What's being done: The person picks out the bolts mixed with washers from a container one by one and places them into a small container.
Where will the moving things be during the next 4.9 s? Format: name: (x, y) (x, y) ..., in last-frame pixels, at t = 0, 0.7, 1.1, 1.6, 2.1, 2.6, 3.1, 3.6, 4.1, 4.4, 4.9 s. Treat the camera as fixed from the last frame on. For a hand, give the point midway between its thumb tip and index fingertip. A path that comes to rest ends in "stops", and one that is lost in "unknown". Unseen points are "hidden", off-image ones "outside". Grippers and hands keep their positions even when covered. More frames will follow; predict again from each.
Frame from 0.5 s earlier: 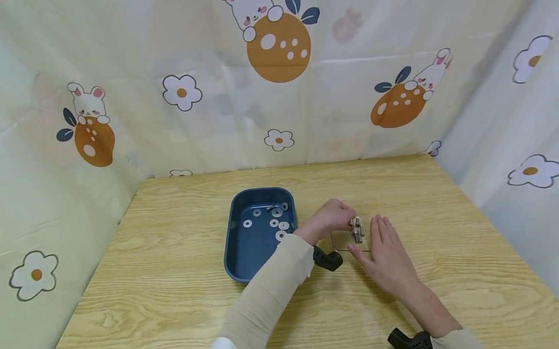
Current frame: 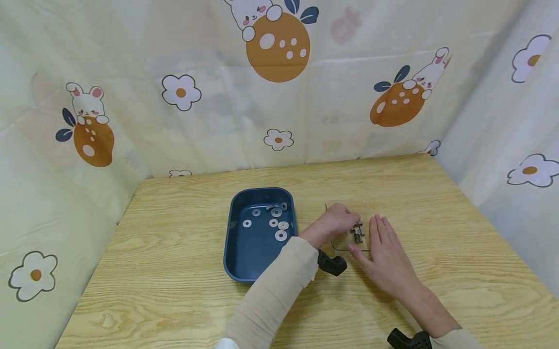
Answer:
left hand: (359, 220) (347, 201) (332, 195) (310, 190) (285, 187) (277, 194) (276, 198) (274, 198) (278, 202) (282, 204) (286, 207)
right hand: (368, 229) (358, 226) (347, 226) (329, 228) (312, 234) (301, 242) unknown

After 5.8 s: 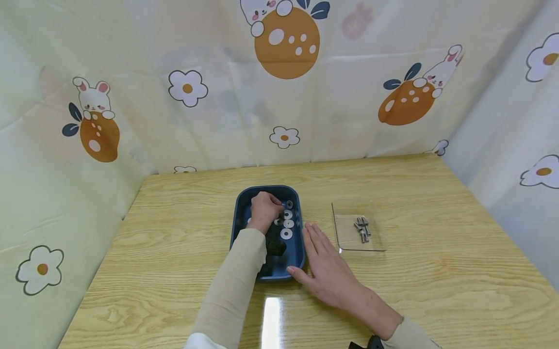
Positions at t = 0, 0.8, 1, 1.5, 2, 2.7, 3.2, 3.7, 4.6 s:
short silver bolt: (284, 206) (285, 207) (284, 206) (285, 205) (292, 202) (317, 200) (336, 205) (350, 213) (359, 221)
left hand: (292, 205) (293, 206) (293, 206) (295, 199) (303, 192) (328, 191) (347, 196) (362, 203) (363, 218)

